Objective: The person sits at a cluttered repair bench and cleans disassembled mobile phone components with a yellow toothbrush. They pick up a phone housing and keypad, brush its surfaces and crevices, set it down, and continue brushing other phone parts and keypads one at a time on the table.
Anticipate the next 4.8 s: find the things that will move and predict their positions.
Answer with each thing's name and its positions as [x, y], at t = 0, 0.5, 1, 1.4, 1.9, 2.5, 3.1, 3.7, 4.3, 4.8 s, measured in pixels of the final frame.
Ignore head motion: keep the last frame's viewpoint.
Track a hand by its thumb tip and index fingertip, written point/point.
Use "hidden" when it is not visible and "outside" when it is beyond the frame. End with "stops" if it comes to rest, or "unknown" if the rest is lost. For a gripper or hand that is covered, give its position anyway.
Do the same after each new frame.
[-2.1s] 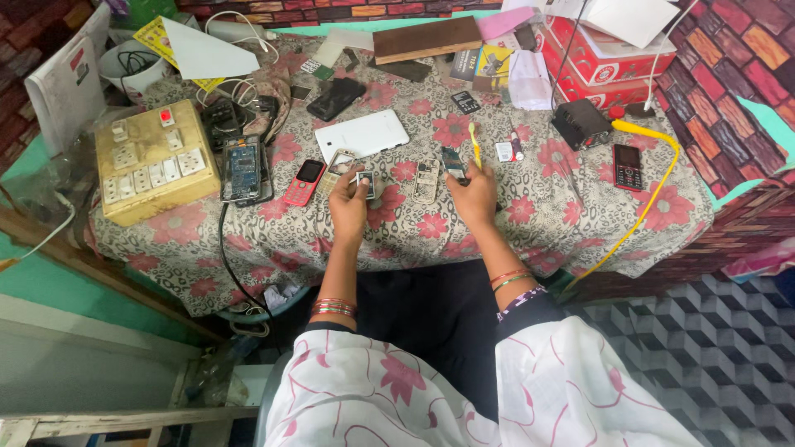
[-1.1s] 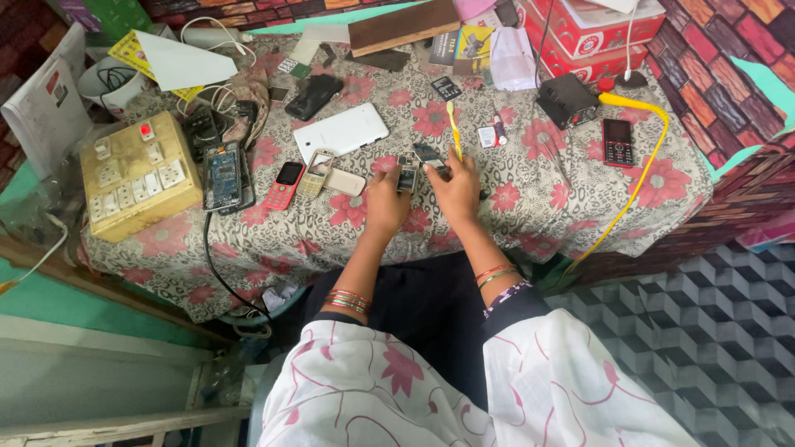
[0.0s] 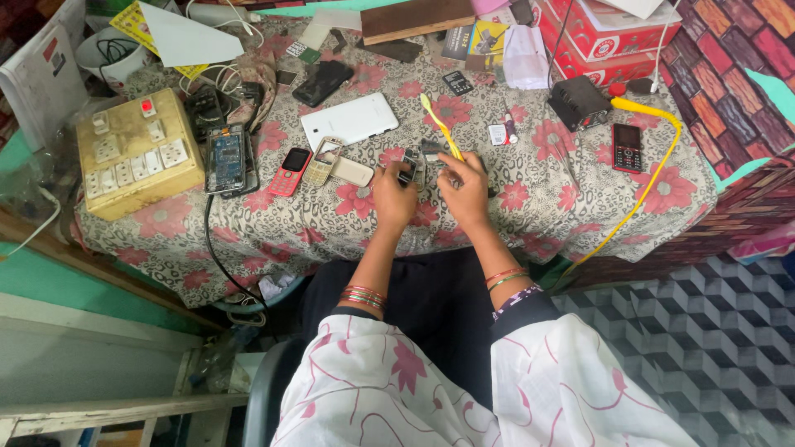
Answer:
yellow toothbrush: [441, 127] [415, 146] [412, 147] [402, 157] [411, 146] [405, 149] [402, 152] [414, 136] [427, 134] [424, 134]
phone circuit board with screen: [432, 153] [415, 161] [414, 162] [414, 164] [412, 168] [413, 166] stops
black phone battery with white label: [405, 174] [391, 162] [367, 160] [343, 167] stops
left hand: [411, 182]/[405, 164] [396, 171]/[391, 162] [376, 178]/[373, 167] [361, 187]/[358, 176] [404, 196]/[401, 178] [403, 198]/[408, 184] [412, 198]/[409, 178] [418, 195]/[411, 180] [417, 195]/[411, 173] [416, 170]/[407, 150]
right hand: [442, 173]/[440, 154] [424, 184]/[422, 167] [420, 184]/[421, 167] [415, 190]/[417, 173] [426, 179]/[424, 161] [435, 180]/[420, 163] [436, 182]/[419, 169] [433, 174]/[422, 151] [436, 170]/[431, 149] [430, 168]/[429, 156]

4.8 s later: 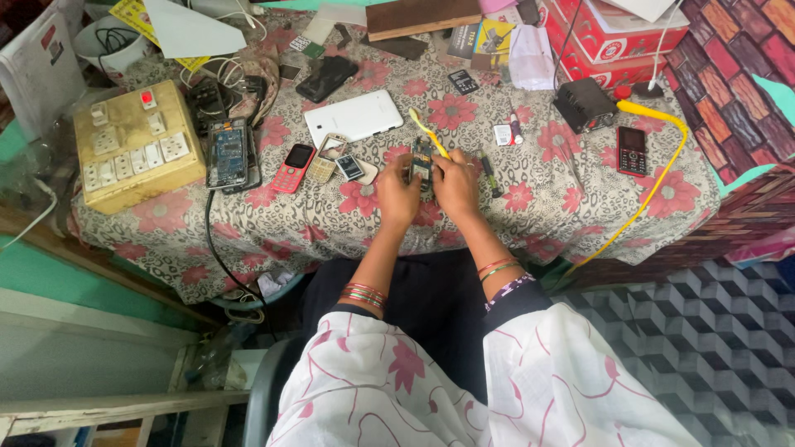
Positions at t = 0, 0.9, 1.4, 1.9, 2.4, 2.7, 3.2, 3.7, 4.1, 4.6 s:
yellow toothbrush: [430, 134] [492, 132] stops
left hand: [421, 170]/[412, 150] [422, 170]/[421, 143] [415, 181]/[425, 149] [419, 176]/[417, 155] [417, 177]/[415, 166] stops
right hand: [434, 168]/[434, 156] [459, 146]/[462, 121] [450, 158]/[449, 136] [447, 159]/[447, 142] stops

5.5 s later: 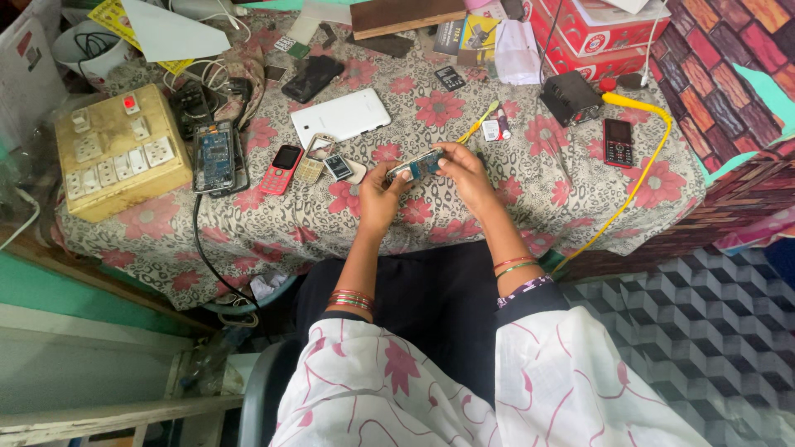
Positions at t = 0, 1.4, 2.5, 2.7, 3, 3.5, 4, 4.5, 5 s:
beige phone inner housing: [416, 165] [415, 172] [410, 174] [410, 173] [410, 173] [411, 171] [414, 169] [416, 177] [410, 186]
left hand: [410, 166]/[408, 158] [405, 167]/[403, 163] [385, 150]/[400, 162] [383, 150]/[398, 164] [384, 151]/[400, 164] [387, 154]/[401, 164] [397, 167]/[398, 162] [405, 174]/[400, 156] [385, 152]/[393, 152]
right hand: [439, 159]/[431, 145] [436, 162]/[433, 148] [424, 173]/[426, 170] [431, 172]/[427, 168] [432, 171]/[429, 171] [434, 167]/[430, 161] [442, 153]/[433, 154] [437, 165]/[431, 150] [427, 172]/[426, 150]

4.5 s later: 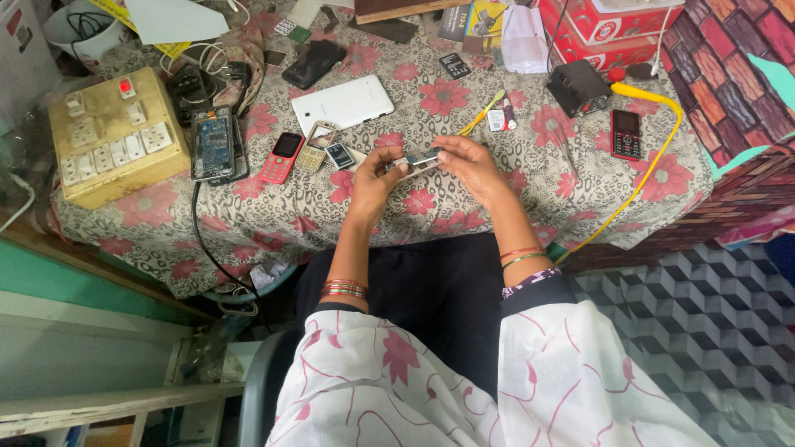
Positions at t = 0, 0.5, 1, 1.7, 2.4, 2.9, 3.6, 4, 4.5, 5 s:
left hand: [409, 163]/[404, 145] [388, 140]/[396, 140] [399, 143]/[403, 148] [407, 148]/[405, 148] [402, 164]/[402, 138] [400, 158]/[397, 136] [408, 160]/[404, 148] [410, 158]/[410, 155] [422, 169]/[421, 172] [420, 170]/[419, 173]
right hand: [441, 155]/[435, 139] [431, 161]/[430, 139] [441, 155]/[441, 135] [443, 152]/[438, 141] [442, 147]/[442, 138] [441, 151]/[437, 136] [448, 147]/[442, 134] [441, 155]/[441, 131] [438, 159]/[445, 129] [430, 174]/[441, 128]

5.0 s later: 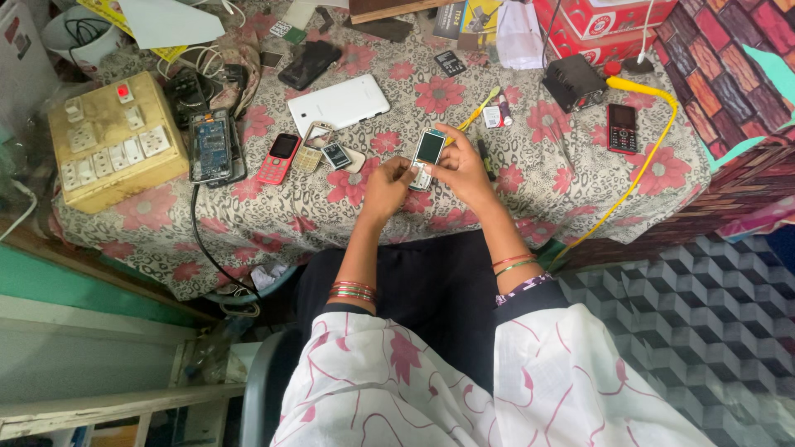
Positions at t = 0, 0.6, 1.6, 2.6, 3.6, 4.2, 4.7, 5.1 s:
phone circuit board with screen: [426, 159] [428, 162] [427, 161] [425, 160] [425, 161] [413, 160] [409, 162] [413, 146]
beige phone inner housing: [426, 161] [427, 164] [427, 163] [425, 162] [426, 162] [413, 162] [409, 164] [412, 146]
left hand: [416, 167]/[416, 170] [420, 169]/[416, 173] [422, 168]/[414, 169] [417, 166]/[412, 168] [417, 167]/[412, 167] [379, 170]/[375, 154] [355, 167]/[353, 150] [352, 168]/[348, 162]
right hand: [426, 171]/[436, 125] [426, 170]/[436, 131] [423, 170]/[434, 129] [423, 170]/[433, 126] [423, 169]/[433, 128] [422, 163]/[432, 133] [402, 193]/[408, 156] [424, 159]/[425, 143]

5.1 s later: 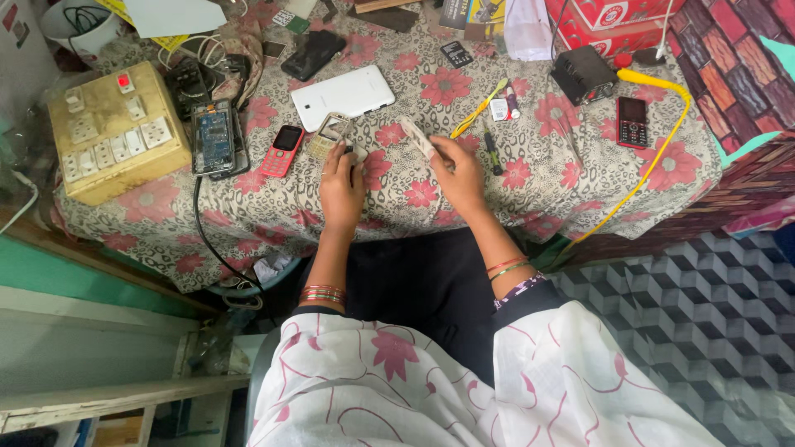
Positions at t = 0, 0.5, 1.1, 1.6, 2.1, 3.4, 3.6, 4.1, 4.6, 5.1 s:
yellow toothbrush: [478, 110] [478, 110] [478, 110] [473, 100] [451, 100] [447, 93] [441, 107] [435, 119] [438, 130] [443, 135]
beige phone inner housing: [417, 139] [421, 157] stops
black and green screwdriver: [492, 151] [492, 151] [501, 135] [519, 152] [506, 139] stops
left hand: [358, 162]/[354, 155] [342, 161]/[340, 151] [354, 163]/[348, 154] [376, 182]/[363, 150] [402, 204]/[417, 169] [412, 198]/[418, 152] [411, 197]/[419, 154] [408, 198]/[419, 157] stops
right hand: [431, 153]/[432, 136] [431, 156]/[433, 158] [506, 139]/[506, 133] [477, 130]/[460, 110] [455, 134]/[450, 124] [473, 136]/[466, 115] [473, 147]/[462, 132] [470, 149]/[460, 140] [473, 161]/[464, 152] [480, 166]/[469, 158]

